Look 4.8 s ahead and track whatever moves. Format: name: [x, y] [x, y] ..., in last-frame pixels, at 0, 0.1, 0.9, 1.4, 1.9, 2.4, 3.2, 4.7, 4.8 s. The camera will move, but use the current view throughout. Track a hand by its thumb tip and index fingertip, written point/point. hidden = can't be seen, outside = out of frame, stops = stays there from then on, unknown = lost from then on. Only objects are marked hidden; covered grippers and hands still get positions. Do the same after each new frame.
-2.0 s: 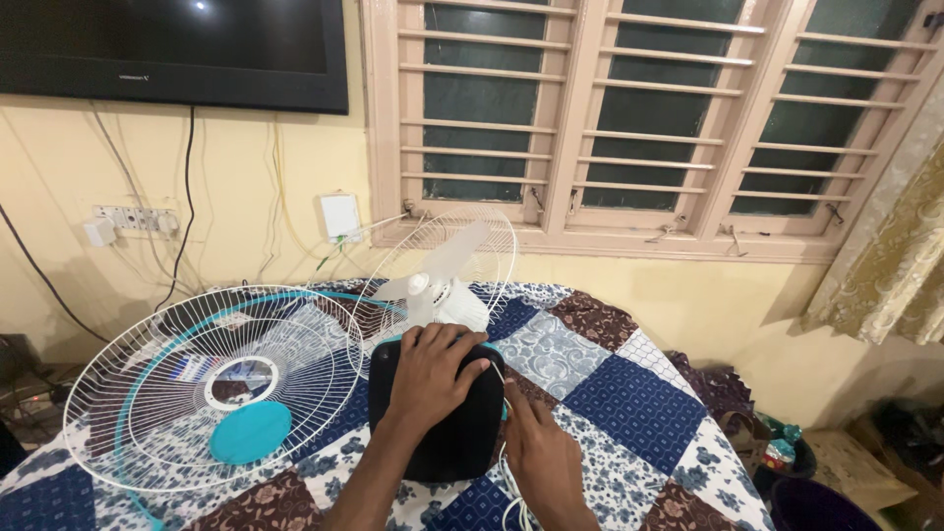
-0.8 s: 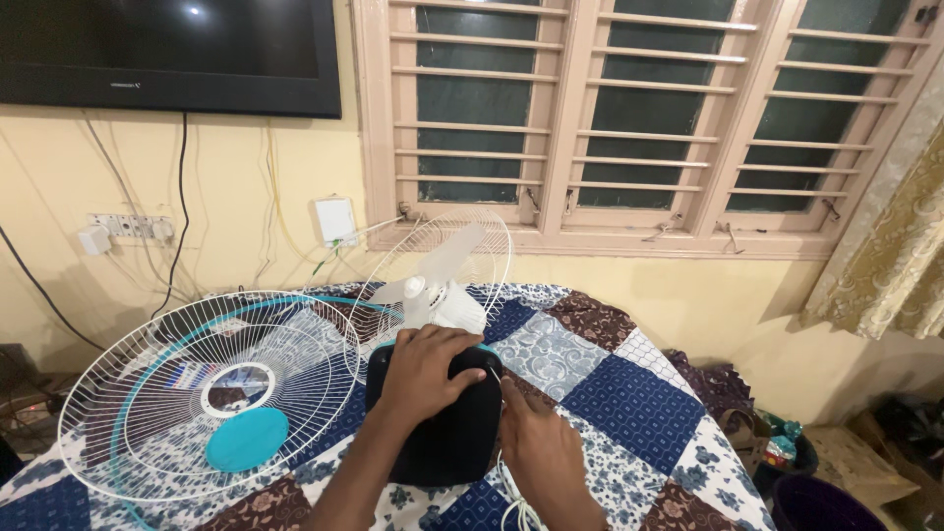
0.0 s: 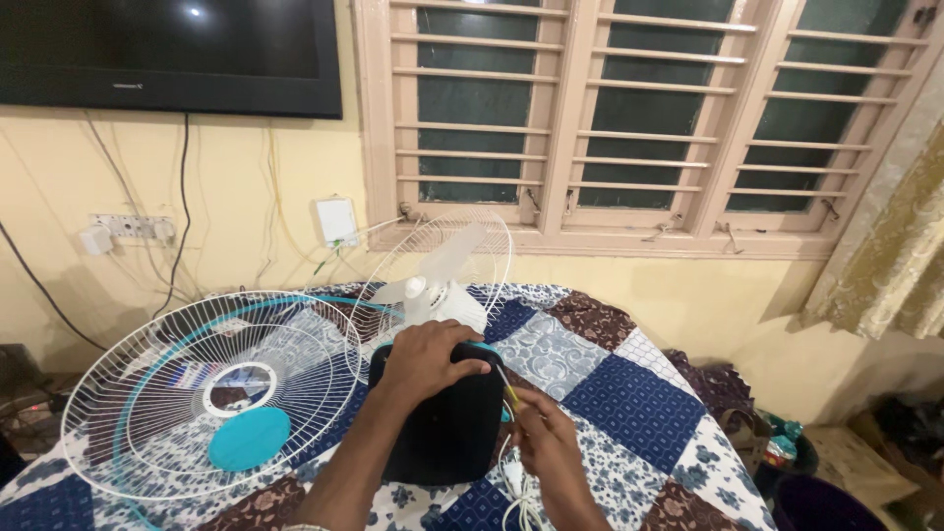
yellow-handled screwdriver: [512, 395] [528, 397] [506, 383] [506, 384] [503, 392] [530, 417] [552, 401] [505, 390] [510, 394]
left hand: [489, 370]/[477, 341] [487, 372]/[476, 339] [475, 398]/[460, 323] [478, 394]/[464, 325] [481, 393]/[467, 330] [473, 386]/[467, 322] [486, 397]/[485, 342] stops
right hand: [523, 409]/[507, 397] [533, 409]/[524, 392] [513, 411]/[513, 388] [513, 408]/[514, 381] [504, 396]/[502, 401] [540, 417]/[517, 421] [541, 401]/[543, 378] [506, 405]/[511, 386] [509, 405]/[511, 388]

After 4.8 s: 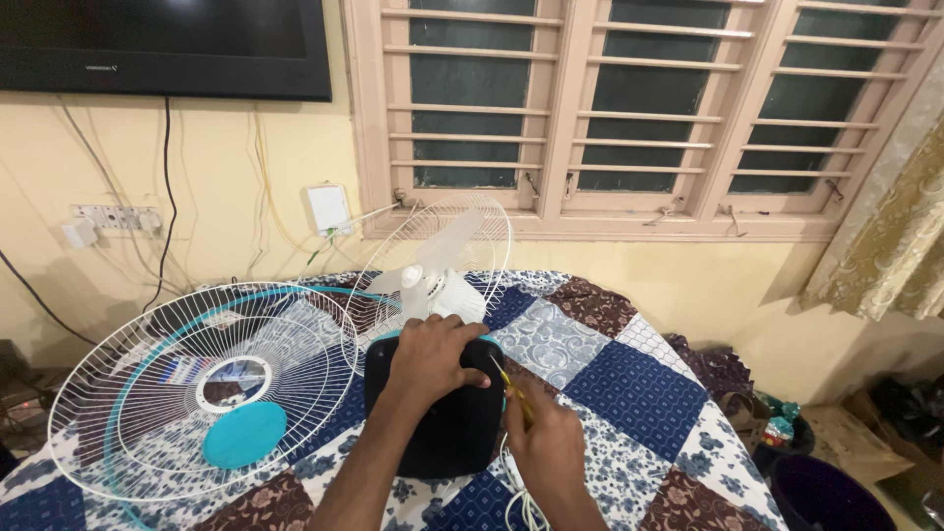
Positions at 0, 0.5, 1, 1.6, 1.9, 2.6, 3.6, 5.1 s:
left hand: [487, 388]/[481, 330] [493, 377]/[481, 328] [493, 366]/[481, 325] [489, 368]/[480, 327] [494, 374]/[480, 327] stops
right hand: [511, 400]/[513, 382] [540, 399]/[523, 399] [527, 411]/[526, 386] [515, 404]/[513, 377] [513, 398]/[515, 372] [517, 392]/[505, 383] [526, 410]/[519, 382] [516, 409]/[511, 373]

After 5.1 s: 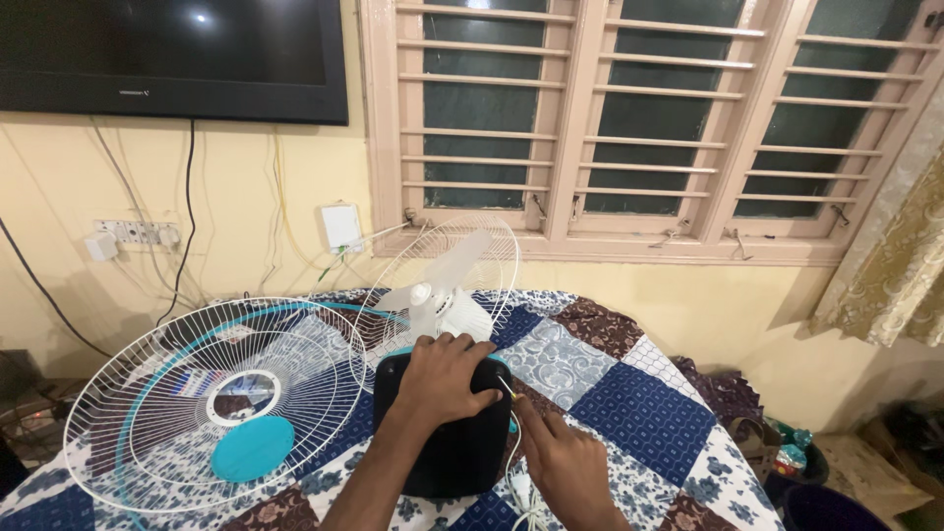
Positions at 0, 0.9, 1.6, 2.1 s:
yellow-handled screwdriver: [515, 397] [522, 411] [573, 417] [534, 413]
right hand: [524, 430]/[519, 394] [538, 413]/[518, 413] [564, 422]/[572, 389] [539, 435]/[542, 411]

